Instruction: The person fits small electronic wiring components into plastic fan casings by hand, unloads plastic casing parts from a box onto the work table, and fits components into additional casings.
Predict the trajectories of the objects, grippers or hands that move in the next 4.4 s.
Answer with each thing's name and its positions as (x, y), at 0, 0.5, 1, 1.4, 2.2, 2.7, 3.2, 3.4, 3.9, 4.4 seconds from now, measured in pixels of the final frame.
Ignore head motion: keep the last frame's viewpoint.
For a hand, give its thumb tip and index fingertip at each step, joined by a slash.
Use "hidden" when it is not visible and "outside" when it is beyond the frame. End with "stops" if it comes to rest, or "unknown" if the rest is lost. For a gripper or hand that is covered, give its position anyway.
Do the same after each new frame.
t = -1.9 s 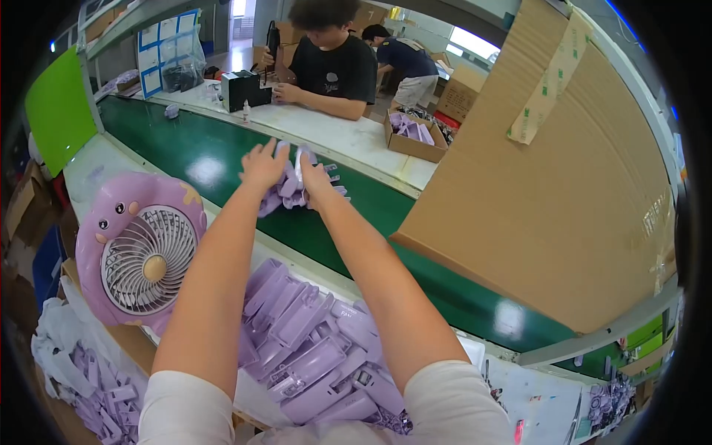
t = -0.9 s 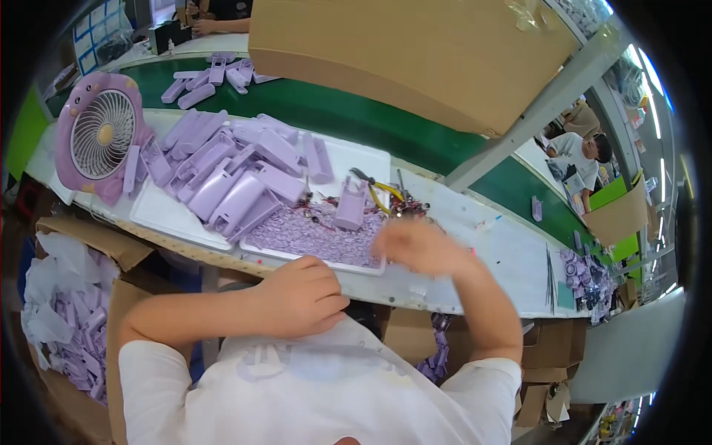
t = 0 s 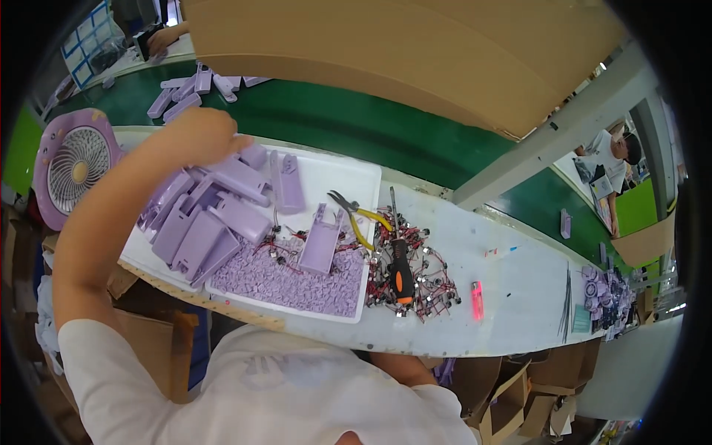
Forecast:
purple fan casing: (320, 243) (308, 264) (295, 289) (309, 274) (285, 251) (298, 267) (297, 263) (302, 267) (312, 214) (399, 139)
small component with red and black wires: hidden hidden hidden hidden (315, 268) (306, 251) (304, 252) (303, 252) hidden hidden
left hand: (241, 147)/(224, 139) (348, 236)/(336, 198) (298, 309)/(310, 268) (316, 292)/(324, 252) (307, 272)/(304, 253) (318, 298)/(321, 264) (317, 305)/(317, 266) (318, 297)/(320, 264) (291, 218)/(316, 218) (304, 184)/(296, 134)
right hand: (337, 284)/(337, 275) (346, 321)/(348, 310) (404, 286)/(403, 282) (391, 209)/(391, 202) (327, 277)/(323, 260) (322, 262)/(317, 255) (318, 266)/(312, 263) (320, 256)/(313, 246) (332, 269)/(334, 255) (397, 158)/(401, 154)

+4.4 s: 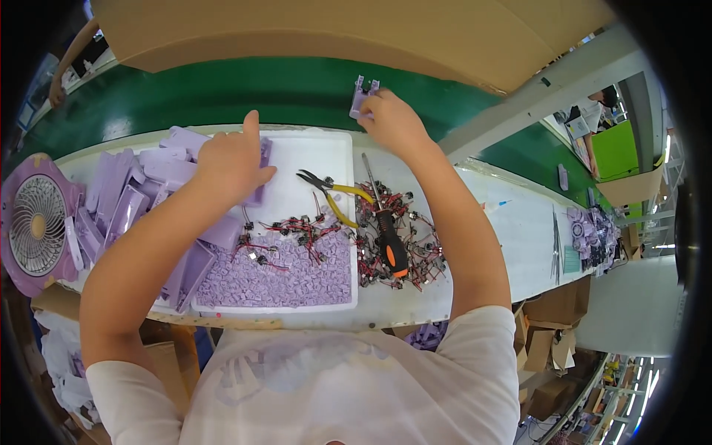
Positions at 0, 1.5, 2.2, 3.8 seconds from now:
purple fan casing: (364, 100) (443, 120) stops
purple fan casing: (260, 172) (246, 258) (247, 255) (277, 287)
small component with red and black wires: hidden hidden (279, 223) (281, 261)
left hand: (267, 170)/(247, 116) (259, 249)/(248, 219) (262, 242)/(246, 211) (243, 226)/(302, 251)
right hand: (364, 121)/(367, 116) (286, 205)/(287, 194) (285, 242)/(294, 232) (293, 264)/(287, 258)

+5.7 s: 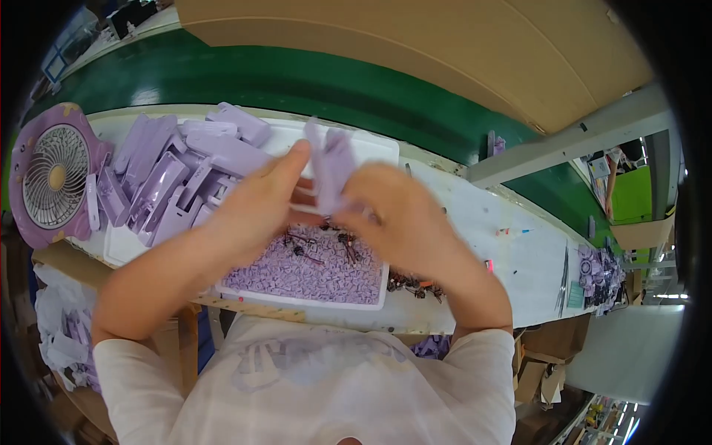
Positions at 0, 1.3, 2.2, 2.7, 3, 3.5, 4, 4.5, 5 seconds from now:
purple fan casing: (330, 169) (410, 117) stops
purple fan casing: (241, 158) (255, 264) (287, 276) (284, 280) (277, 281) (285, 273) (284, 272) (292, 261) (359, 135)
small component with red and black wires: hidden (305, 190) (300, 256) (284, 255) (269, 257) (281, 248) (291, 241) (299, 235) (361, 111)
left hand: (297, 155)/(319, 159) (258, 220)/(281, 242) (267, 225)/(316, 241) (271, 225)/(317, 241) (273, 227)/(316, 242) (290, 227)/(322, 239) (280, 221)/(314, 229) (273, 213)/(313, 220) (249, 215)/(262, 185)
right hand: (345, 218)/(350, 199) (316, 196)/(320, 190) (323, 252)/(318, 240) (312, 251)/(309, 237) (306, 254)/(302, 237) (312, 246)/(305, 222) (307, 243)/(295, 219) (330, 235)/(319, 201) (365, 176)/(372, 165)

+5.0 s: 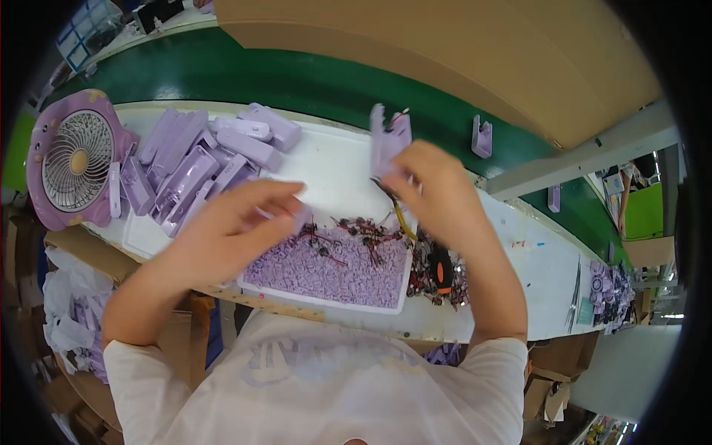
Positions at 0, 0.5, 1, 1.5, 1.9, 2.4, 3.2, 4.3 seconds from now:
purple fan casing: (390, 142) (484, 145) stops
purple fan casing: (181, 140) (190, 127) (255, 213) (315, 266) (332, 264) (328, 256) (329, 272) (338, 277)
small component with red and black wires: (394, 119) (427, 100) (427, 100) (427, 100) (427, 100) hidden hidden hidden
small component with red and black wires: hidden hidden (341, 223) (357, 221) (363, 233) (363, 233) (370, 240) (338, 259)
left hand: (280, 213)/(292, 185) (187, 136)/(181, 126) (250, 191)/(261, 167) (331, 247)/(337, 233) (348, 249)/(355, 231) (333, 232)/(351, 228) (343, 264)/(356, 244) (312, 222)/(356, 247)
right hand: (392, 183)/(399, 172) (387, 140)/(389, 131) (343, 228)/(345, 221) (360, 211)/(358, 211) (362, 215)/(356, 214) (363, 250)/(355, 224) (366, 248)/(362, 227) (343, 260)/(345, 255)

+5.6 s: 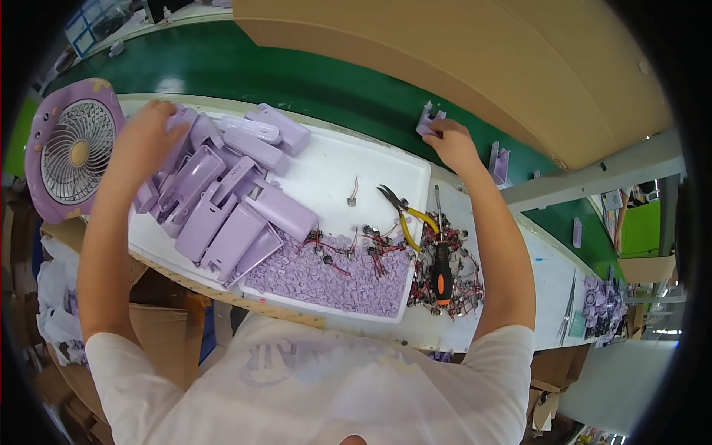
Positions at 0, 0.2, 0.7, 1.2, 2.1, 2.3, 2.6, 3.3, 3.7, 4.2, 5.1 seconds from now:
purple fan casing: (431, 122) (432, 121) (472, 157) stops
purple fan casing: (146, 195) (142, 183) (103, 173) (286, 276) (317, 272) (324, 277) (331, 288) (335, 291) (337, 287) (333, 278) (334, 281)
small component with red and black wires: hidden hidden hidden (352, 254) (352, 266) (357, 272) (356, 270) (347, 274) (345, 260) (340, 251) (342, 252)
left hand: (182, 128)/(173, 113) (146, 145)/(129, 140) (115, 165)/(101, 151) (290, 250)/(306, 245) (341, 268)/(331, 246) (344, 275)/(334, 248) (305, 232)/(342, 251) (312, 229)/(360, 251) (316, 223)/(360, 245) (310, 211)/(356, 242) (316, 211)/(359, 239)
right hand: (426, 139)/(429, 130) (430, 135)/(435, 122) (379, 223)/(377, 213) (364, 246)/(359, 240) (363, 276)/(364, 266) (358, 283)/(359, 271) (357, 279)/(357, 268) (344, 272)/(340, 258) (350, 266)/(341, 228) (348, 253)/(343, 216) (346, 256)/(340, 225)

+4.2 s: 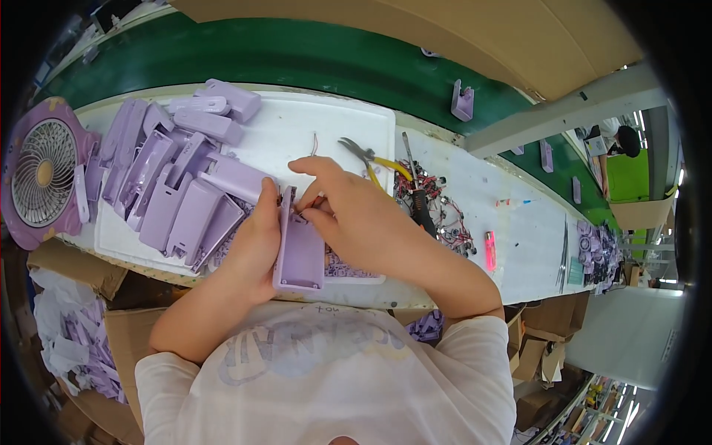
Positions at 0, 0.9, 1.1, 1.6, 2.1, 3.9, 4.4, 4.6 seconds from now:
purple fan casing: (300, 245) (305, 249) (303, 244) (304, 238) (306, 237) (410, 77) stops
purple fan casing: (81, 194) (81, 194) (81, 194) (81, 194) (81, 194) (42, 213) (236, 325) (252, 325)
small component with red and black wires: (299, 212) (300, 213) (299, 215) (297, 203) (293, 202) (414, 64) stops
left hand: (266, 177)/(322, 203) (272, 175)/(324, 199) (272, 179)/(326, 202) (263, 172)/(318, 196) (262, 172)/(322, 197) (44, 234)/(31, 234) (219, 306)/(262, 273) (253, 314)/(294, 269)
right hand: (312, 215)/(301, 176) (310, 219)/(297, 185) (314, 217)/(300, 177) (311, 209)/(289, 168) (317, 212)/(290, 168) (325, 156)/(325, 152) (314, 167)/(330, 155) (325, 165)/(332, 162)

